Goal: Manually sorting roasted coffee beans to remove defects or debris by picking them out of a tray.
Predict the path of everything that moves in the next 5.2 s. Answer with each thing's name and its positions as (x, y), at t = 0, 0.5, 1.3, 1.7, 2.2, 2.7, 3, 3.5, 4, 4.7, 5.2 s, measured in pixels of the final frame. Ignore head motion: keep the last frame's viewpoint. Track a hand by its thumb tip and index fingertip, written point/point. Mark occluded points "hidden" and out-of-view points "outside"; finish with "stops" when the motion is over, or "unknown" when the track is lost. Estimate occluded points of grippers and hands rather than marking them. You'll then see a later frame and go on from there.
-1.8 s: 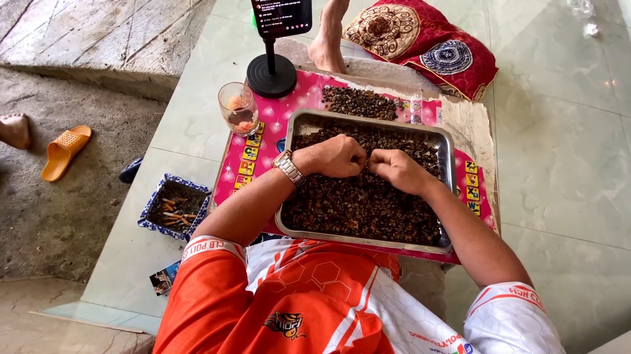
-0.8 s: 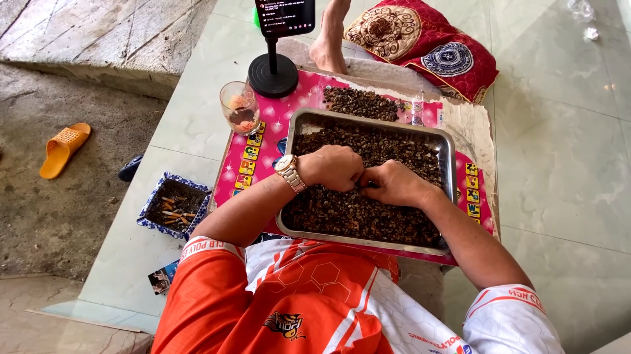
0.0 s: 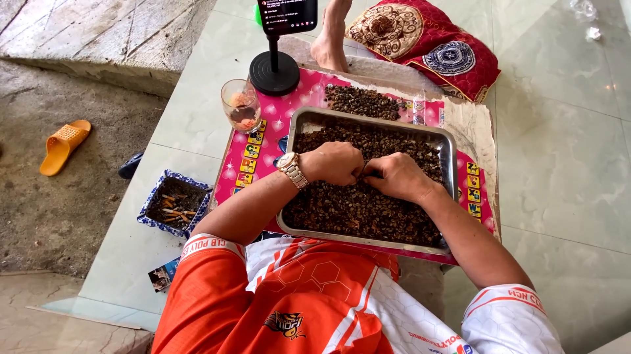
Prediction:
left hand: (354, 178)/(345, 178) (355, 171)/(346, 169) (357, 164)/(347, 165) (355, 161)/(352, 162) (353, 165)/(351, 163) (353, 158)/(350, 162) (353, 160)/(349, 163) (354, 160)/(347, 161) (352, 162)/(345, 163) (356, 157)/(352, 166) (353, 174)/(351, 171)
right hand: (369, 180)/(368, 174) (367, 174)/(370, 171) (365, 182)/(367, 174) (360, 194)/(364, 178) (361, 193)/(365, 177) (359, 196)/(362, 181) (362, 188)/(366, 180) (362, 187)/(365, 182) (362, 187)/(365, 181) (364, 175)/(368, 169) (364, 164)/(369, 167)

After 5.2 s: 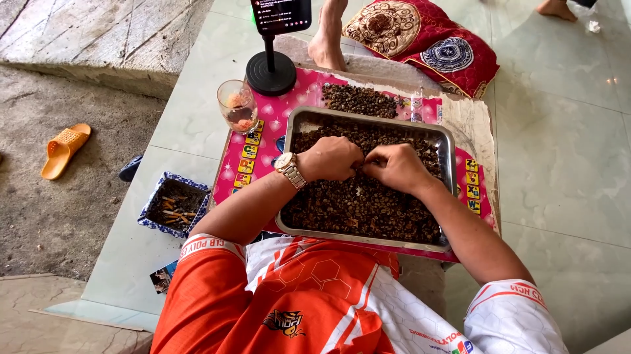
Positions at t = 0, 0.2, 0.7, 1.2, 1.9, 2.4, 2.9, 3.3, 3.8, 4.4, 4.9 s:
left hand: (352, 172)/(350, 169) (355, 165)/(352, 166) (349, 171)/(343, 165) (360, 139)/(363, 147) (369, 52)/(375, 90) (354, 174)/(358, 150) (336, 214)/(344, 165) (348, 180)/(359, 160) (350, 162)/(355, 148) (366, 148)/(359, 159) (355, 173)/(353, 167)
right hand: (362, 162)/(367, 165) (363, 180)/(364, 175) (365, 182)/(367, 164) (376, 153)/(377, 158) (377, 76)/(373, 89) (366, 168)/(371, 144) (374, 200)/(400, 161) (372, 193)/(359, 152) (387, 174)/(388, 150) (371, 160)/(372, 161) (364, 176)/(365, 159)

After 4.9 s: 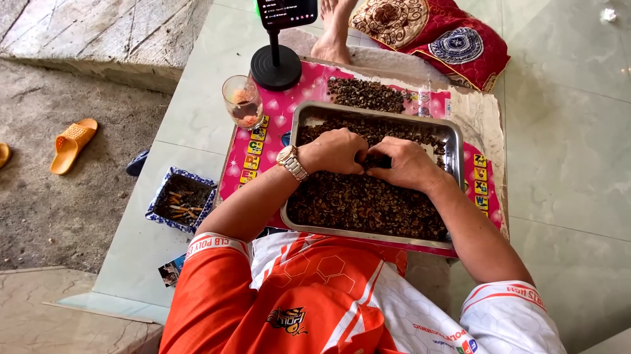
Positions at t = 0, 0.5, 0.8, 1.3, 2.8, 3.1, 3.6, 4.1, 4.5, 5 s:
left hand: (360, 169)/(357, 163) (360, 160)/(351, 162) (360, 158)/(349, 159) (363, 160)/(343, 159) (359, 151)/(360, 146) (354, 164)/(350, 161) (363, 133)/(363, 142) (364, 150)/(363, 155) (358, 138)/(356, 147) (348, 167)/(348, 158)
right hand: (369, 172)/(370, 154) (368, 169)/(368, 154) (365, 169)/(367, 154) (363, 171)/(366, 156) (365, 164)/(366, 151) (364, 167)/(367, 158) (378, 142)/(380, 158) (369, 163)/(371, 158) (370, 151)/(369, 154) (360, 165)/(368, 154)

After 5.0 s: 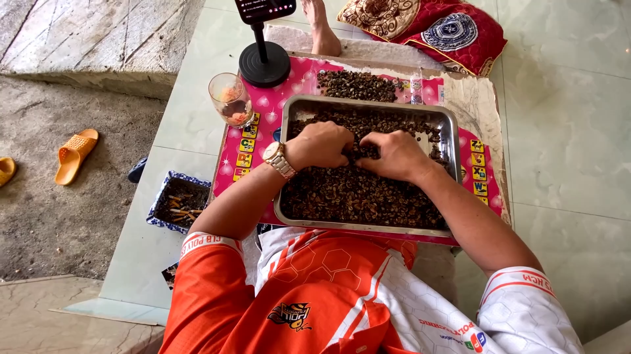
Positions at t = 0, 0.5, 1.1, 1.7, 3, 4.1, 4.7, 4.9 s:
left hand: (344, 160)/(344, 152) (354, 132)/(351, 136) (370, 45)/(383, 56) (350, 164)/(347, 161) (346, 135)/(357, 138) (350, 158)/(347, 156) (348, 165)/(347, 157) (352, 158)/(350, 156)
right hand: (356, 158)/(365, 146) (382, 130)/(376, 134) (395, 47)/(373, 45) (362, 167)/(364, 159) (368, 146)/(369, 146) (361, 158)/(362, 144) (369, 141)/(372, 141) (368, 141)/(372, 140)

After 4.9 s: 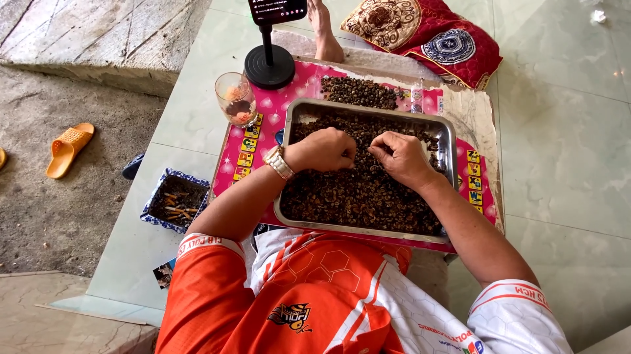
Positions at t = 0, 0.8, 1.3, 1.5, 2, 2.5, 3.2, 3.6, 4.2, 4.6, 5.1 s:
left hand: (351, 164)/(349, 162) (349, 159)/(346, 157) (355, 141)/(352, 148) (349, 133)/(350, 139) (348, 169)/(348, 163) (358, 150)/(349, 155) (354, 150)/(344, 153) (348, 171)/(339, 164) (347, 135)/(343, 136) (347, 135)/(345, 139) (347, 144)/(351, 150)
right hand: (369, 148)/(372, 148) (369, 167)/(370, 162) (363, 163)/(370, 163) (383, 142)/(382, 150) (364, 172)/(366, 166) (375, 145)/(377, 151) (365, 169)/(370, 166) (366, 169)/(368, 165) (387, 142)/(383, 143) (380, 140)/(376, 152) (366, 158)/(371, 155)

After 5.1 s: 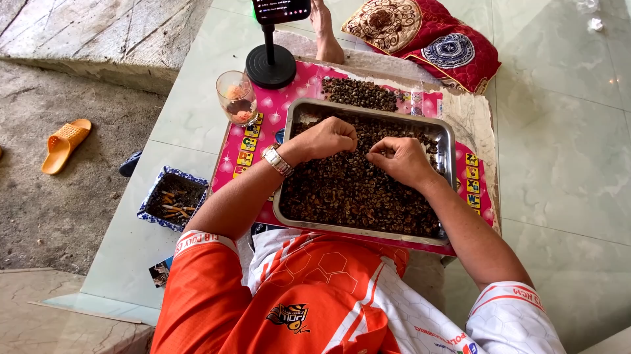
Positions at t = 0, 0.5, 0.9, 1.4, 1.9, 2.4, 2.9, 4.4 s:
left hand: (347, 144)/(352, 150) (353, 166)/(351, 158) (353, 165)/(351, 159) (347, 172)/(345, 166) (350, 168)/(345, 167) (357, 141)/(347, 152) (390, 73)/(381, 88) (345, 157)/(348, 158)
right hand: (366, 159)/(371, 156) (368, 161)/(368, 158) (364, 163)/(369, 158) (363, 172)/(365, 162) (363, 178)/(364, 169) (374, 143)/(374, 148) (386, 98)/(387, 91) (368, 170)/(369, 170)

